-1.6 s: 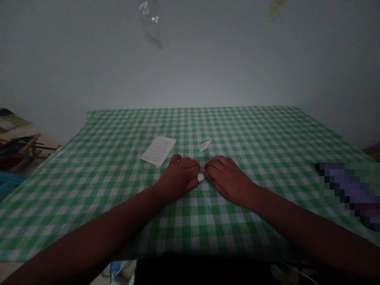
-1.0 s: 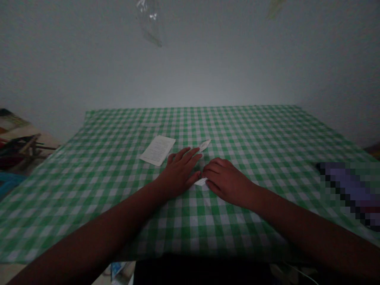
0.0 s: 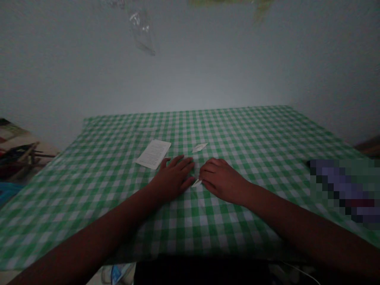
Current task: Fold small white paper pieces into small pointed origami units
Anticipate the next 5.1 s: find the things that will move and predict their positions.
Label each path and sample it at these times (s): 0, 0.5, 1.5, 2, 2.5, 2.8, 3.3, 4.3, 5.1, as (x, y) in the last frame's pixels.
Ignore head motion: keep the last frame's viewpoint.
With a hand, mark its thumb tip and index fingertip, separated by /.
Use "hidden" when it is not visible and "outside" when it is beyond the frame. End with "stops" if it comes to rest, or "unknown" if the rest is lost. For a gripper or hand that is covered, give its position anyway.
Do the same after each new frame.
folded white paper origami unit: (197, 183) (198, 180) (202, 176) (204, 173) stops
folded white paper origami unit: (199, 147) (199, 147) (193, 161) (199, 166) (200, 169) hidden hidden hidden (199, 179)
left hand: (193, 179)/(196, 166) (192, 156)/(192, 157) (194, 164)/(194, 160) (200, 174)/(201, 173) (201, 177)/(200, 167) (202, 179)/(200, 170) (202, 179)/(201, 170) (202, 178)/(203, 172) (200, 177)/(202, 176)
right hand: (203, 182)/(200, 181) (206, 180)/(202, 181) (208, 177)/(205, 179) (206, 172)/(207, 172) (206, 175)/(201, 172) (202, 181)/(199, 174) (203, 177)/(199, 175) (204, 175)/(205, 176) (205, 177)/(204, 178)

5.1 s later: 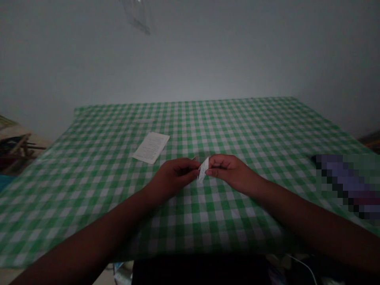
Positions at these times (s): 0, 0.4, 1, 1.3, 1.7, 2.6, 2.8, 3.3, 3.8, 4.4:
folded white paper origami unit: (199, 174) hidden hidden hidden hidden hidden (189, 168) stops
left hand: (200, 172)/(203, 171) (196, 175)/(200, 174) (199, 171)/(198, 172) (199, 169)/(197, 165) (200, 169)/(197, 165) (197, 169)/(199, 161) (195, 177)/(202, 162) (201, 187)/(202, 159) (200, 184)/(199, 161) (198, 184)/(199, 160)
right hand: (205, 172)/(204, 173) (204, 174)/(203, 175) (206, 174)/(203, 171) (206, 175)/(201, 172) (205, 174)/(202, 170) (206, 171)/(202, 170) (208, 168)/(204, 167) (208, 169)/(205, 168) (210, 172)/(202, 165) (205, 185)/(200, 156)

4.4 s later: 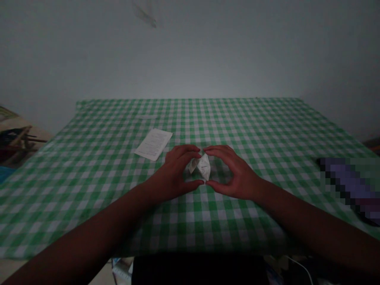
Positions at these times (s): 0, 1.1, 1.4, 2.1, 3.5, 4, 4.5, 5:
folded white paper origami unit: (194, 165) (197, 169) (201, 171) stops
left hand: (201, 182)/(203, 158) (196, 176)/(199, 167) (195, 175)/(197, 165) (196, 178)/(200, 168) (198, 178)/(203, 168) stops
right hand: (208, 183)/(205, 154) (208, 177)/(203, 161) (210, 176)/(205, 167) (213, 175)/(209, 167) (208, 171)/(204, 168) (209, 170)/(205, 166) (209, 169)/(205, 168) (209, 169)/(205, 170)

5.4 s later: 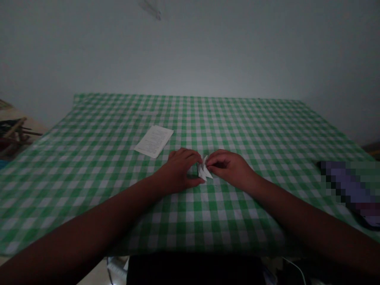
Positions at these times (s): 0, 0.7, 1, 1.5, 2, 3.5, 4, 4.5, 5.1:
folded white paper origami unit: (207, 169) (204, 171) (204, 168) (205, 159) (204, 158) (204, 157) (204, 157) (209, 152) (206, 131)
folded white paper origami unit: (201, 171) (201, 169) (200, 166) (201, 158) (200, 157) (199, 157) (199, 157) (204, 148) (202, 131)
left hand: (201, 183)/(203, 164) (203, 183)/(205, 162) (203, 182)/(202, 161) (192, 162)/(198, 159) (195, 160)/(199, 159) (190, 158)/(193, 156) (190, 158)/(194, 158) (182, 151)/(181, 141) (177, 151)/(173, 145)
right hand: (209, 168)/(206, 167) (212, 165)/(211, 166) (206, 174)/(207, 172) (212, 163)/(206, 163) (211, 160)/(204, 161) (213, 159)/(208, 160) (212, 159)/(208, 161) (214, 153)/(214, 154) (212, 155)/(208, 147)

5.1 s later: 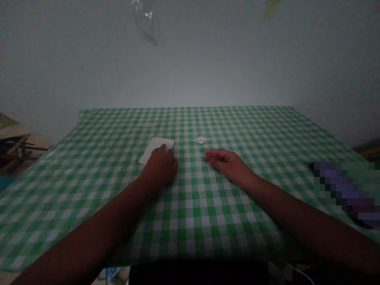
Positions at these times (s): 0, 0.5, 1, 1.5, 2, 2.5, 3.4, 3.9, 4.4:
stack of printed paper sheets: (156, 150) (157, 150) (157, 150) (156, 153) (156, 153) (153, 155) (150, 157) stops
single printed paper sheet: hidden hidden (161, 148) (180, 156) (198, 173) (196, 178) (203, 170) (200, 168) (199, 168)
left hand: (176, 160)/(173, 154) (167, 163)/(170, 158) (165, 161)/(164, 162) (181, 166)/(184, 166) (202, 179)/(202, 180) (186, 167)/(178, 160) (197, 191)/(203, 173) (197, 188)/(204, 173) (196, 185)/(202, 179)
right hand: (209, 162)/(206, 154) (206, 175)/(199, 172) (205, 180)/(198, 178) (209, 174)/(207, 176) (206, 182)/(196, 173) (212, 176)/(208, 178) (216, 166)/(216, 159) (221, 171)/(219, 173) (217, 173)/(209, 173)

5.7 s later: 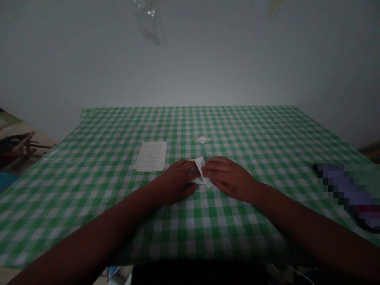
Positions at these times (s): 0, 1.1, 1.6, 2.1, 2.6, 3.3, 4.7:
left hand: (195, 187)/(203, 180) (189, 172)/(193, 172) (189, 172)/(190, 172) (189, 173)/(191, 173) (188, 173)/(193, 169) (190, 176)/(194, 171) (192, 180)/(194, 171)
right hand: (211, 179)/(201, 179) (208, 182)/(198, 178) (205, 186)/(194, 178) (205, 191)/(194, 180) (206, 192)/(194, 181) (206, 188)/(194, 184) (206, 186)/(197, 180)

